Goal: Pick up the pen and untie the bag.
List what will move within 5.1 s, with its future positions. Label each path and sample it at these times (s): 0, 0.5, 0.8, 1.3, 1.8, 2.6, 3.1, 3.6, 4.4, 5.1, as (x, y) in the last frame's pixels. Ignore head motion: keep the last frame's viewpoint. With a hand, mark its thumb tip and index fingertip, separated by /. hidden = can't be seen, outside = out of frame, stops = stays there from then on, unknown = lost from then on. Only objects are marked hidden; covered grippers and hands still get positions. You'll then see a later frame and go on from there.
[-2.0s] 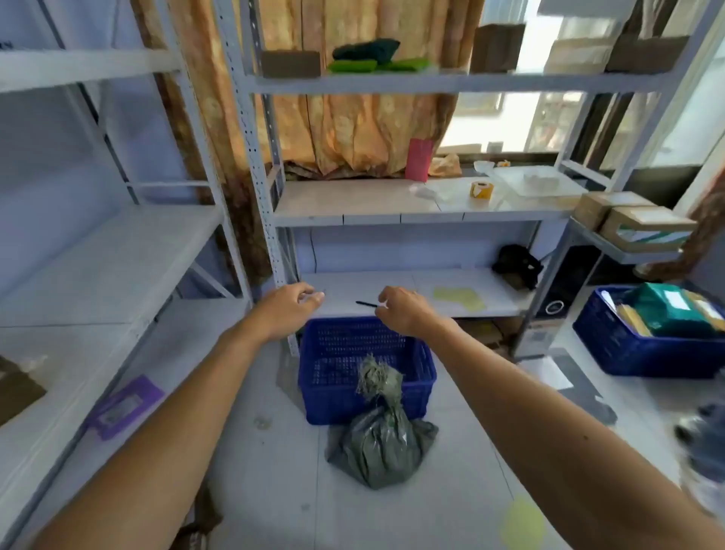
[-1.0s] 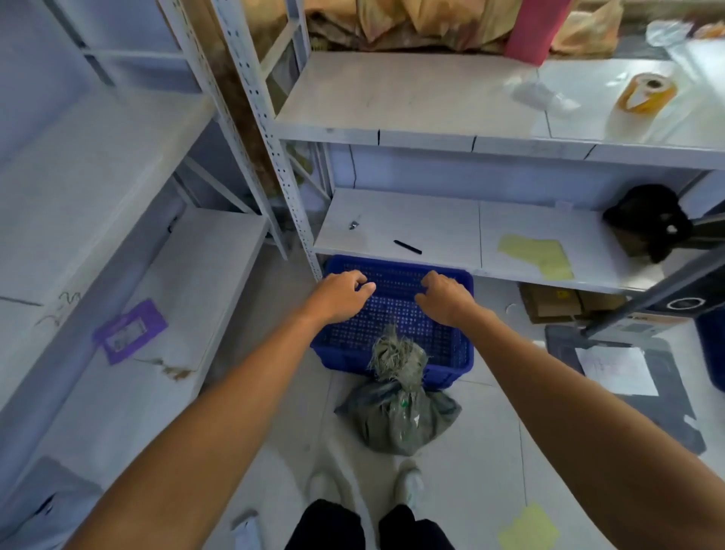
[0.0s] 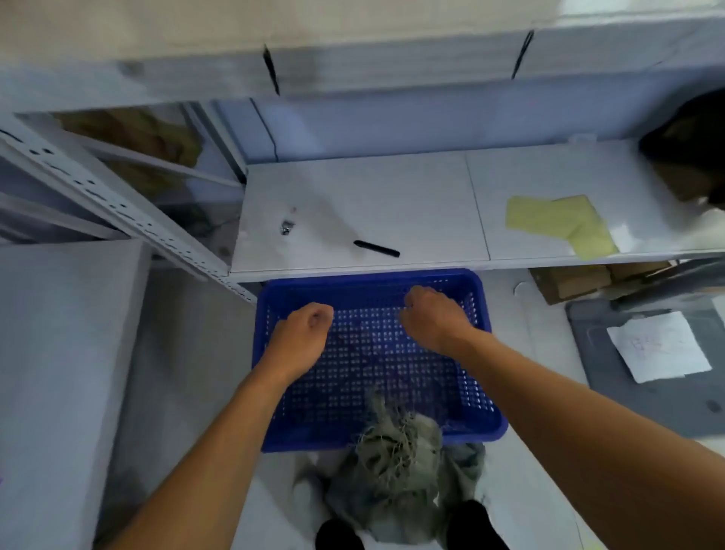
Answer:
black pen: (377, 248) (377, 248) (371, 249) (374, 262) (391, 263) outside outside (433, 444) outside hidden
gray-green woven sack: (399, 482) (399, 482) (399, 482) (399, 482) (399, 482) (399, 482) (399, 482) (410, 464) (406, 498) outside
left hand: (330, 307)/(336, 310) (343, 275)/(346, 274) (342, 275)/(346, 274) (336, 281)/(340, 277) (374, 273)/(377, 269) outside outside (420, 487)/(376, 445) outside unknown
right hand: (405, 308)/(410, 308) (381, 261)/(385, 252) (382, 255)/(384, 246) (384, 273)/(390, 265) (410, 278)/(419, 267) outside outside (421, 452)/(435, 446) outside unknown

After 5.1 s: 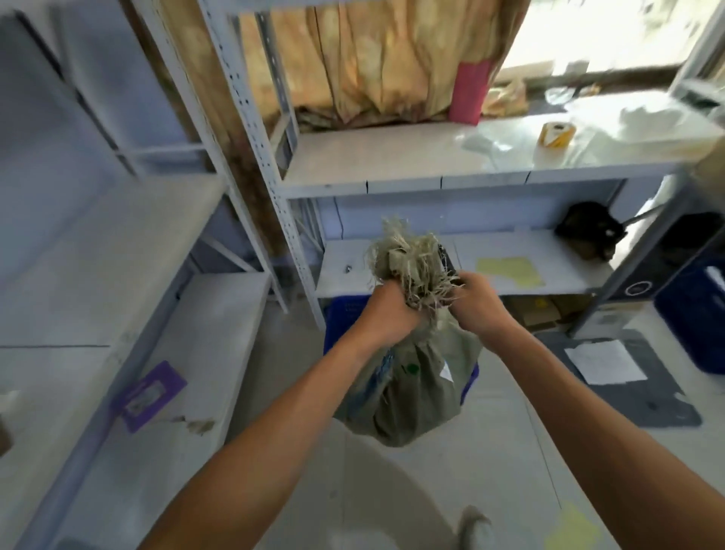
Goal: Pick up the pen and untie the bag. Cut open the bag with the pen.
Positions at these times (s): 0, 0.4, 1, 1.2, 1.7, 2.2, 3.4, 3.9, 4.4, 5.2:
black pen: (450, 270) (467, 288) (463, 274) (460, 271) (475, 271) (473, 279) (444, 309) (450, 300) (452, 303) (457, 292)
gray-green woven sack: (408, 369) (413, 369) (431, 369) (447, 362) (436, 368) (430, 383) (415, 406) (424, 419) (418, 398) (428, 400)
left hand: (433, 310)/(429, 302) (423, 215)/(416, 203) (398, 236)/(378, 263) (403, 288)/(378, 296) (445, 286)/(446, 241) (459, 275)/(453, 272) (446, 321)/(435, 345) (438, 328)/(435, 348) (434, 336)/(446, 351) (449, 326)/(455, 330)
right hand: (438, 289)/(432, 297) (437, 288)/(435, 277) (444, 281)/(447, 287) (446, 280)/(450, 285) (451, 288)/(473, 278) (452, 302)/(455, 284) (435, 338)/(432, 329) (440, 332)/(432, 318) (429, 329)/(426, 312) (448, 311)/(432, 313)

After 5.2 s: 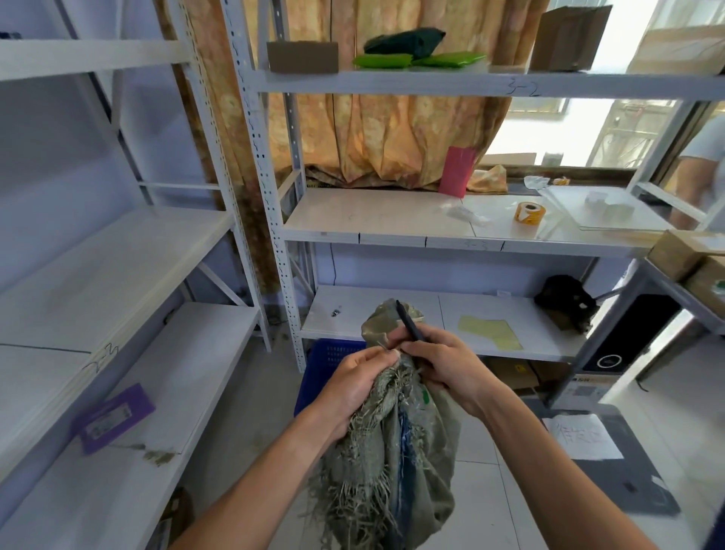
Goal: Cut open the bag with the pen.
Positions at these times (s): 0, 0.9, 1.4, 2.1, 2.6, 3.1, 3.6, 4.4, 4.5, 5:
black pen: (410, 325) (416, 325) (406, 327) (416, 319) (412, 331) (409, 333) (408, 337) (393, 328) (389, 326) (385, 315)
gray-green woven sack: (391, 442) (382, 404) (380, 412) (382, 406) (379, 407) (379, 411) stops
left hand: (401, 354)/(407, 360) (383, 320)/(391, 328) (385, 315)/(390, 328) (385, 316)/(385, 331) (387, 319)/(384, 336) (386, 321)/(384, 337) (381, 327)/(380, 346) (376, 329)/(376, 347) (376, 328)/(375, 344) (376, 315)/(384, 331)
right hand: (401, 342)/(387, 341) (425, 339)/(409, 349) (410, 345)/(405, 354) (426, 325)/(410, 334) (403, 328)/(406, 322) (399, 327)/(402, 323) stops

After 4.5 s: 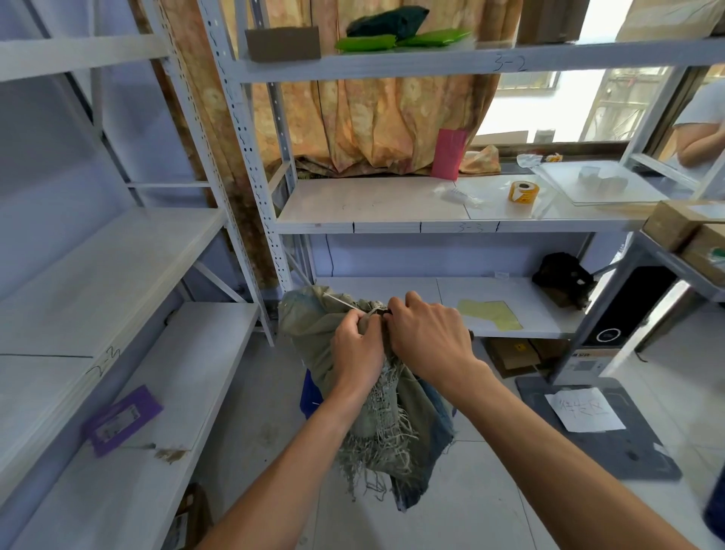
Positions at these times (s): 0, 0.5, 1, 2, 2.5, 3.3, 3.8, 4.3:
black pen: (386, 312) (381, 301) (377, 295) (377, 296) (371, 301) (360, 290) (361, 288) (410, 262)
gray-green woven sack: (379, 399) (381, 398) (372, 394) (363, 376) (366, 388) (361, 386) (358, 387) (394, 402)
left hand: (373, 315)/(374, 331) (373, 302)/(381, 318) (364, 297)/(371, 313) (361, 294)/(373, 304) (357, 297)/(361, 322) (349, 291)/(353, 315) (350, 291)/(351, 314) (375, 296)/(367, 324)
right hand: (391, 310)/(398, 313) (394, 309)/(396, 307) (385, 308)/(391, 310) (373, 292)/(386, 305) (375, 298)/(384, 306) (367, 290)/(373, 295) (371, 292)/(376, 296) (410, 259)/(420, 275)

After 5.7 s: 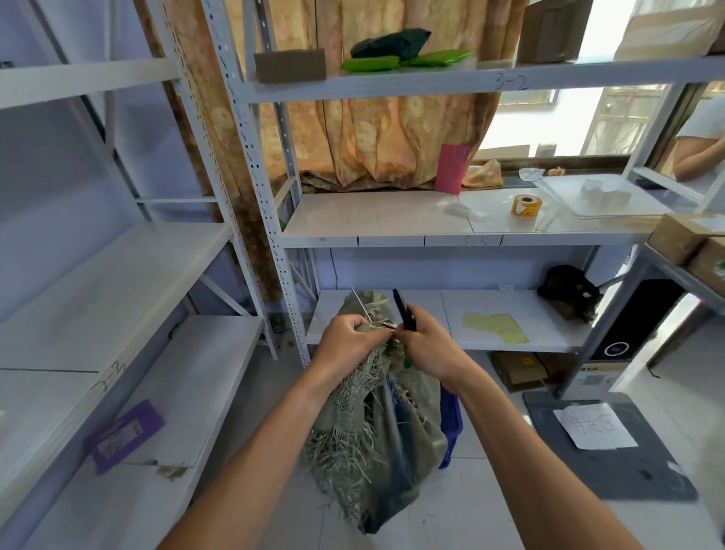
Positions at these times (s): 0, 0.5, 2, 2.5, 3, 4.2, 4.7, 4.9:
black pen: (404, 312) (387, 327) (382, 364) (395, 332) hidden (370, 322) (380, 280) (399, 277)
gray-green woven sack: (379, 420) (378, 432) (357, 453) (383, 432) (381, 411) (310, 406) (337, 394) (361, 386)
left hand: (395, 328)/(370, 336) (393, 366)/(384, 363) (366, 365)/(367, 373) (349, 357)/(361, 362) (359, 352)/(354, 353) (297, 348)/(300, 345) (344, 344)/(350, 330) (354, 335)/(357, 318)
right hand: (402, 331)/(390, 319) (380, 339)/(387, 352) (378, 378)/(373, 382) (397, 361)/(387, 363) (403, 365)/(400, 370) (364, 332)/(357, 351) (370, 297)/(360, 305) (389, 296)/(379, 299)

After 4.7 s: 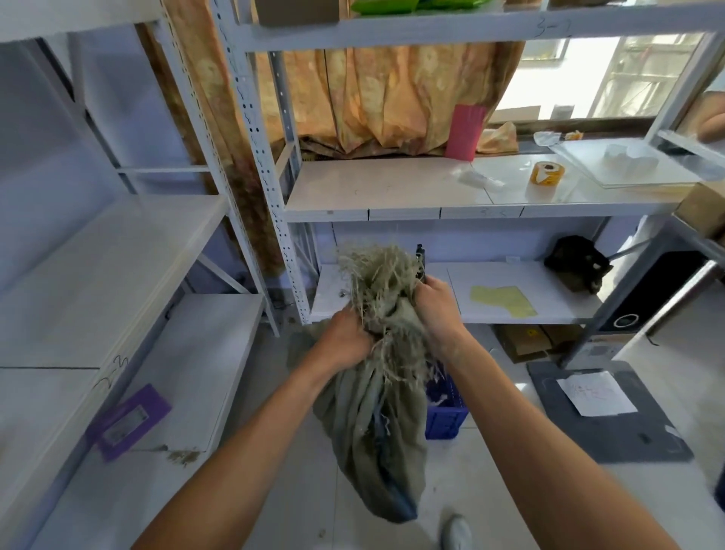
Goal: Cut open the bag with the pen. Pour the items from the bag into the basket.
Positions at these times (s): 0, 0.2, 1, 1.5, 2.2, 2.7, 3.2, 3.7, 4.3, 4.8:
black pen: (420, 264) (439, 259) (471, 232) (467, 218) (441, 214) (440, 291) (447, 310) (452, 283) (439, 257) (438, 254)
gray-green woven sack: (376, 391) (400, 381) (444, 311) (455, 304) (421, 311) (405, 309) (406, 313) (393, 336) (407, 312) (423, 296)
left hand: (380, 336)/(384, 319) (389, 324)/(390, 305) (369, 280)/(383, 283) (451, 236)/(446, 238) (435, 234)/(431, 246) (414, 208)/(410, 215) (413, 214)/(420, 218) (359, 235)/(347, 244) (386, 268)/(391, 254) (424, 256)/(417, 261)
right hand: (409, 284)/(398, 292) (428, 281)/(416, 285) (465, 240)/(466, 248) (461, 224)/(457, 234) (436, 221)/(441, 233) (432, 295)/(437, 303) (440, 310)/(441, 313) (447, 287)/(447, 292) (434, 258)/(437, 268) (430, 255)/(430, 258)

